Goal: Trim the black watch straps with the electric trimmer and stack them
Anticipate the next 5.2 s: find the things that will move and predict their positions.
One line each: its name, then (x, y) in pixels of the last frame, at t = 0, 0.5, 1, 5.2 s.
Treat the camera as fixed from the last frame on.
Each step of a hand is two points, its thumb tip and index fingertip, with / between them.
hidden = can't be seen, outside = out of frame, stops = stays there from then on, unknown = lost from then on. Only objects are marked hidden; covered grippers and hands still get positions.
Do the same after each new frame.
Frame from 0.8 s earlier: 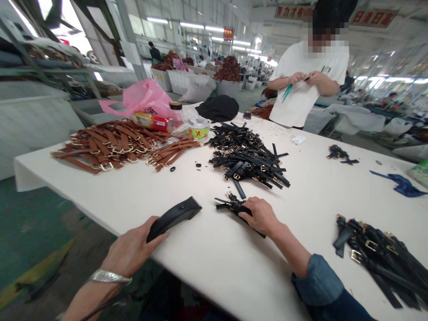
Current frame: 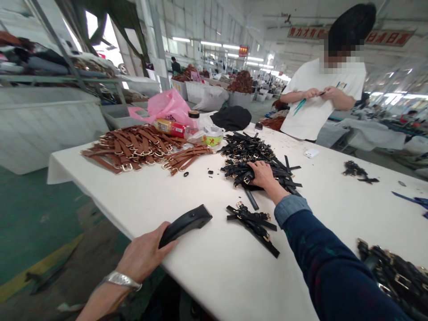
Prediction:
large bunch of black straps: (252, 175) (249, 173) (251, 174) (252, 196)
right hand: (251, 180)/(249, 163) (250, 178)/(247, 159) (260, 168)/(254, 159) (270, 197)/(259, 181)

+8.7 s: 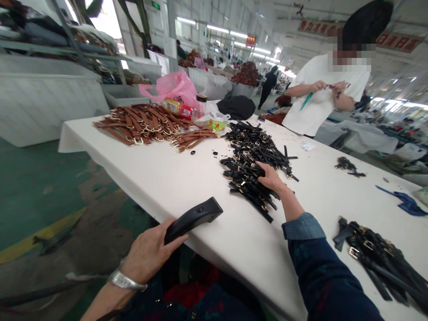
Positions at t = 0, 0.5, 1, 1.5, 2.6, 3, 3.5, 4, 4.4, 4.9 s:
black electric trimmer: (193, 218) (196, 224) (199, 244) (190, 253) (189, 233) (197, 230) (203, 233) (209, 234) (211, 234) (216, 235)
large bunch of black straps: (249, 178) (253, 175) (259, 178) stops
black strap with gold buckle: hidden hidden hidden (248, 189) (253, 202) (241, 219) (246, 230) (249, 238) (254, 239) (254, 241)
left hand: (185, 235)/(181, 227) (187, 243)/(183, 234) (189, 270)/(184, 256) (177, 285)/(172, 269) (182, 258)/(173, 248) (189, 252)/(182, 243) (193, 252)/(187, 238) (201, 251)/(195, 237) (202, 251)/(193, 242) (207, 252)/(198, 243)
right hand: (259, 179)/(256, 163) (250, 196)/(248, 179) (254, 190)/(253, 177) (250, 191)/(245, 188) (246, 199)/(247, 204) (232, 224)/(231, 219) (245, 235)/(241, 228) (242, 239)/(241, 234) stops

